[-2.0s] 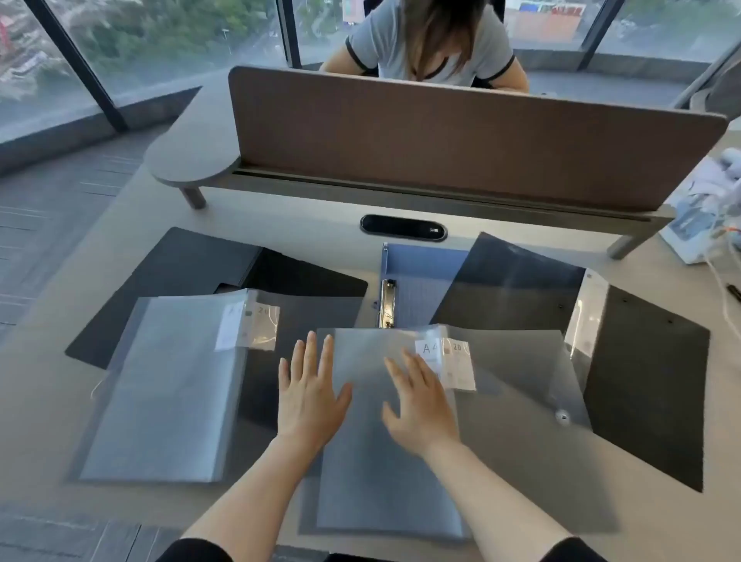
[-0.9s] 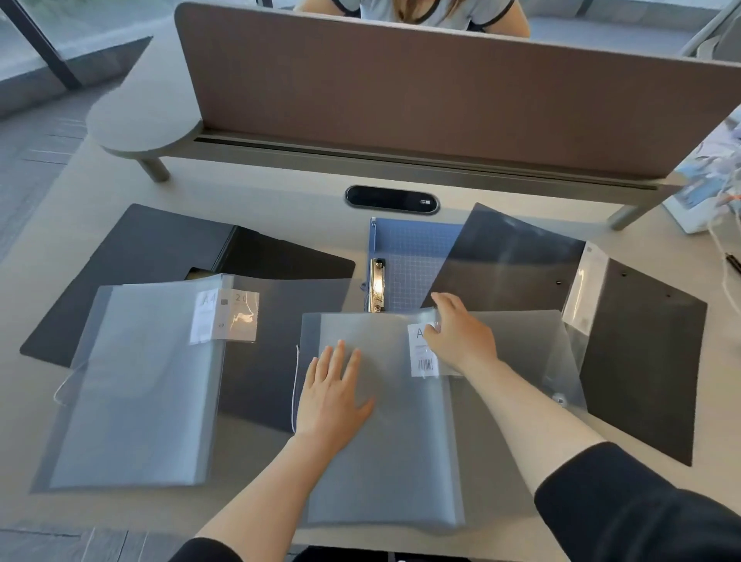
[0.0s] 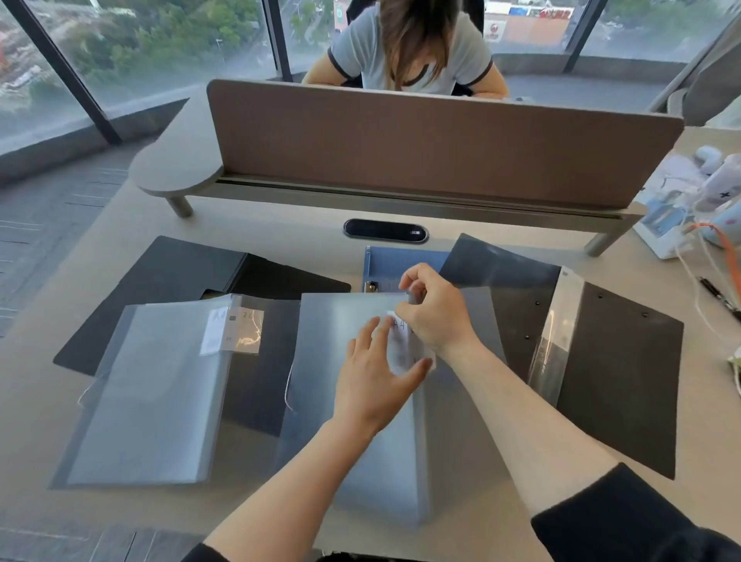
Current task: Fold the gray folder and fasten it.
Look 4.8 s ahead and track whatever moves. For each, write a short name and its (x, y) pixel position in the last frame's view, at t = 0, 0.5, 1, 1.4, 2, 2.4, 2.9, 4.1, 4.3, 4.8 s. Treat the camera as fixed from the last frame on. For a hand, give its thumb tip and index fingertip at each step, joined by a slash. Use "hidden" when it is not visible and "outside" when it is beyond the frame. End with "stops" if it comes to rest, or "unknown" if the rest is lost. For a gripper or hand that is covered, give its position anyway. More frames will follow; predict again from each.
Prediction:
translucent gray folder: (399, 400) (387, 388) (363, 297) (373, 338) (375, 387) (374, 401) stops
left hand: (427, 356)/(391, 313) (376, 304)/(367, 269) (303, 228)/(301, 223) (305, 265)/(311, 253) (317, 333)/(317, 324) (329, 362)/(311, 331) (395, 406)/(398, 363) stops
right hand: (402, 306)/(401, 291) (366, 242)/(374, 215) (439, 256)/(439, 249) (436, 305)/(422, 308) (423, 366)/(418, 374) (421, 382)/(430, 407) (459, 409)/(460, 411) (439, 385)/(435, 394) (426, 368)/(428, 380) (421, 360)/(423, 361)

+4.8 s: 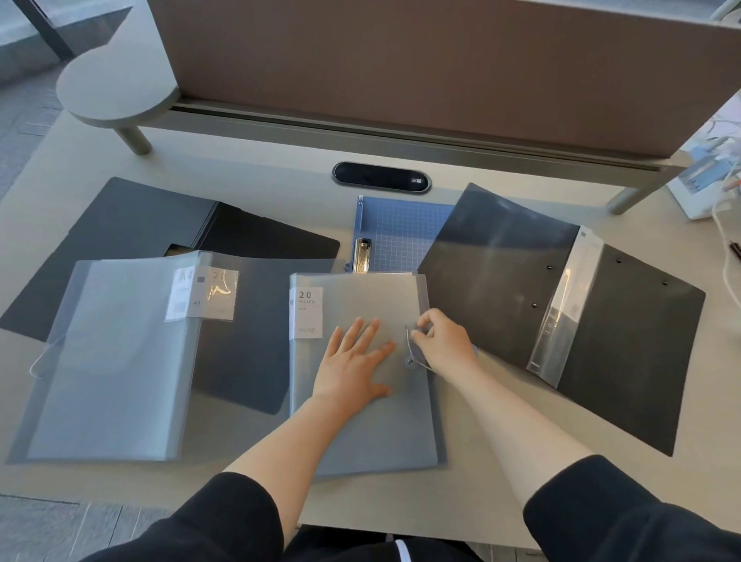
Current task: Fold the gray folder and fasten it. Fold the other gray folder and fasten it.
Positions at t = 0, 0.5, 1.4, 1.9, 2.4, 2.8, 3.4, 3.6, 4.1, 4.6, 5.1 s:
translucent gray folder: (364, 373) (367, 378) (446, 399) (422, 364) stops
translucent gray folder: (179, 357) (179, 357) (179, 357) (179, 357) (179, 357) (179, 357) (154, 352) (146, 345) (136, 317) (201, 225) (281, 318)
left hand: (391, 384)/(394, 336) (320, 360)/(277, 338) (386, 369)/(373, 358) (347, 356)/(335, 341) (224, 338)/(178, 309) (210, 339)/(165, 310) (198, 329)/(151, 300) (188, 316)/(145, 287) (134, 275)/(141, 259) (93, 165)/(79, 148) (209, 265)/(209, 255)
right hand: (417, 331)/(420, 332) (438, 351)/(435, 355) (489, 364)/(482, 358) (433, 334)/(442, 342) (275, 318)/(276, 286) (205, 286)/(212, 248) (171, 251)/(173, 232) (152, 240)/(146, 223) (116, 179)/(119, 152) (317, 198)/(325, 182) (351, 294)/(340, 301)

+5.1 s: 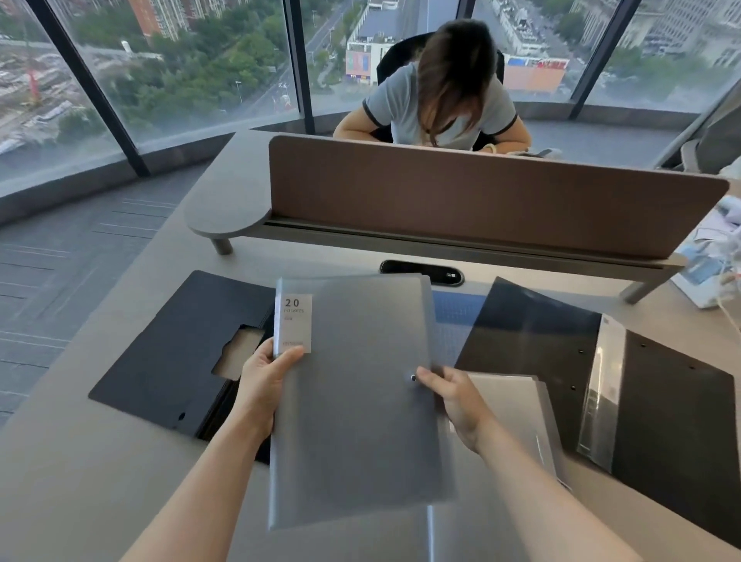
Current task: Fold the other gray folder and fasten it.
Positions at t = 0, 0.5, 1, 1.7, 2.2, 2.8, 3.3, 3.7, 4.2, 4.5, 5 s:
translucent gray folder: (359, 396) (346, 444) (347, 456) (340, 449) (341, 454) (340, 452) (341, 453) (340, 456) (333, 464) (338, 442) (465, 465)
left hand: (307, 350)/(305, 341) (301, 400)/(290, 390) (304, 437)/(283, 409) (373, 465)/(362, 411) (370, 465)/(360, 411) (370, 465)/(357, 409) (363, 465)/(353, 411) (301, 437)/(267, 408) (279, 423)/(270, 437) (281, 393)/(276, 401) (410, 423)/(402, 422)
right hand: (417, 375)/(408, 381) (392, 422)/(403, 443) (396, 435)/(412, 448) (427, 433)/(423, 435) (376, 428)/(376, 426) (410, 437)/(407, 443) (374, 413)/(385, 415) (405, 422)/(407, 424) (394, 425)/(399, 437) (407, 404)/(417, 417) (531, 435)/(526, 441)

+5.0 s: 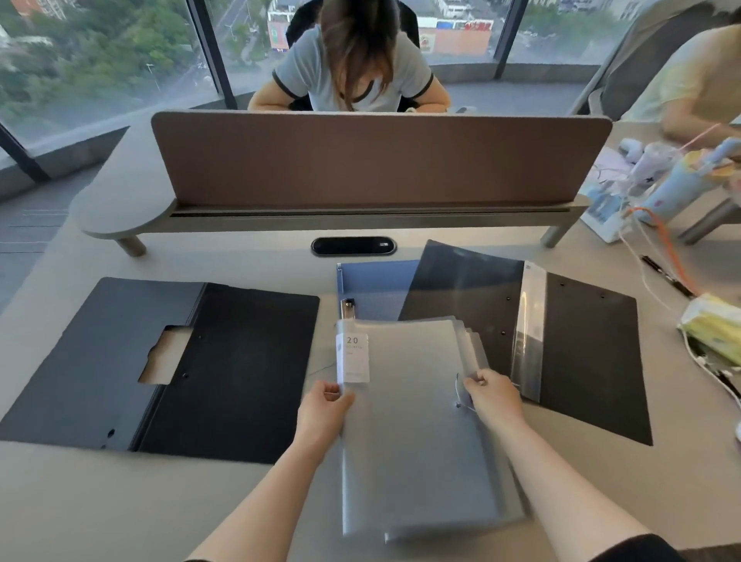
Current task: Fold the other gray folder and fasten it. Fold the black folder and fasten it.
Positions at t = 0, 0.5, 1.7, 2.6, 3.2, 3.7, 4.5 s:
translucent gray folder: (413, 423) (438, 431) (331, 436) (316, 398) stops
black folder with white spine label: (529, 333) (529, 333) (529, 333) (529, 333) (529, 333) (528, 338) (548, 335)
left hand: (353, 393)/(347, 394) (383, 399)/(374, 399) (295, 395)/(274, 399) (456, 348)/(446, 335) (539, 339)/(512, 306) (537, 342)/(510, 307) (550, 347)/(515, 303)
right hand: (469, 383)/(466, 389) (498, 389)/(497, 391) (397, 405)/(407, 405) (497, 351)/(500, 332) (549, 304)/(550, 282) (529, 282)/(533, 263) (555, 258)/(558, 262)

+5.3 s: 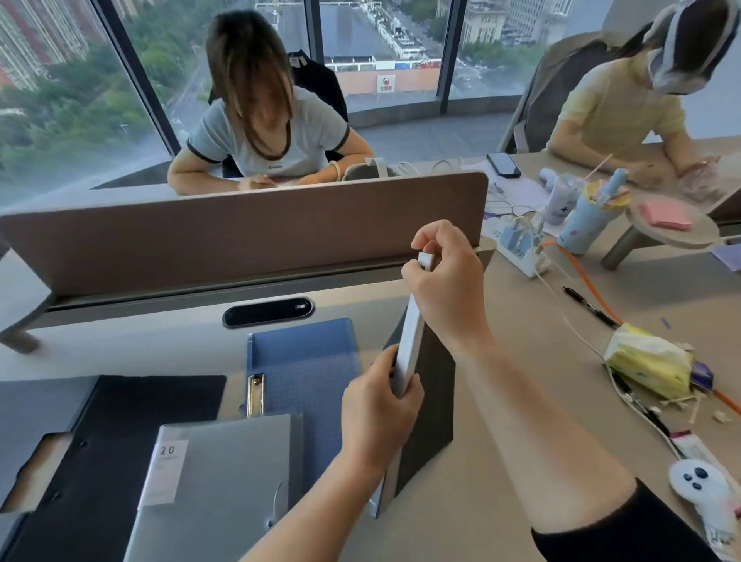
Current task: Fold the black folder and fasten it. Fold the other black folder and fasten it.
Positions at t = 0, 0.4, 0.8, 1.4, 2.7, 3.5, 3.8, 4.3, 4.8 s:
black folder with white spine label: (411, 382) (363, 363) (376, 400) (424, 469) (412, 444) stops
black folder with cutout: (75, 469) (75, 469) (75, 469) (75, 469) (75, 469) (75, 469) (75, 469) (75, 469) (105, 473)
left hand: (417, 377)/(407, 351) (334, 345)/(334, 339) (315, 372)/(315, 369) (369, 440)/(360, 439) (344, 454)/(323, 438) (121, 480)/(104, 461) (60, 501)/(28, 486) (56, 482)/(10, 470) (55, 479)/outside
right hand: (415, 265)/(414, 250) (395, 288)/(412, 254) (428, 363)/(445, 341) (468, 442)/(469, 429) (408, 431)/(407, 424) (153, 470)/(164, 416) (93, 474)/(106, 420) (84, 423)/(98, 383) (87, 397)/(99, 366)

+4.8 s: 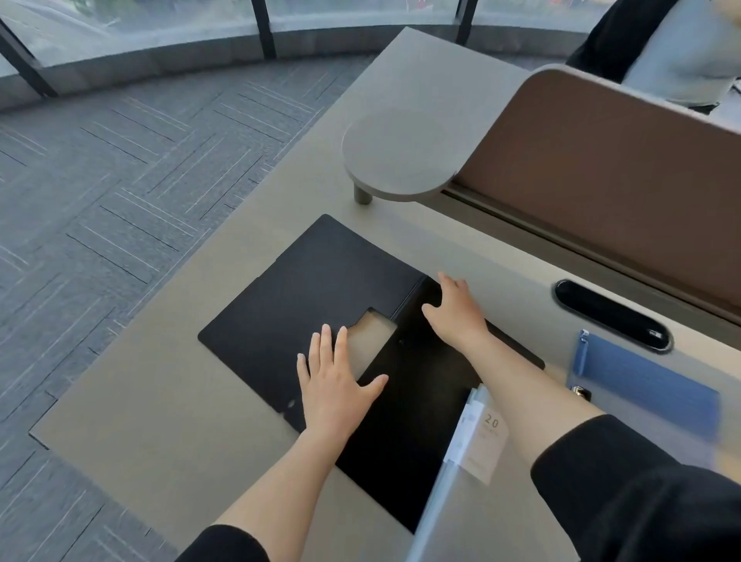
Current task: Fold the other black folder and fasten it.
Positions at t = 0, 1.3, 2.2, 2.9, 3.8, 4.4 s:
black folder with cutout: (370, 353) (364, 344) (447, 312) outside outside outside
left hand: (383, 366)/(341, 322) (361, 332)/(321, 290) (405, 316)/(416, 320) outside outside outside/(675, 556)
right hand: (427, 301)/(439, 271) (386, 217)/(401, 217) (571, 314)/(608, 272) outside outside outside

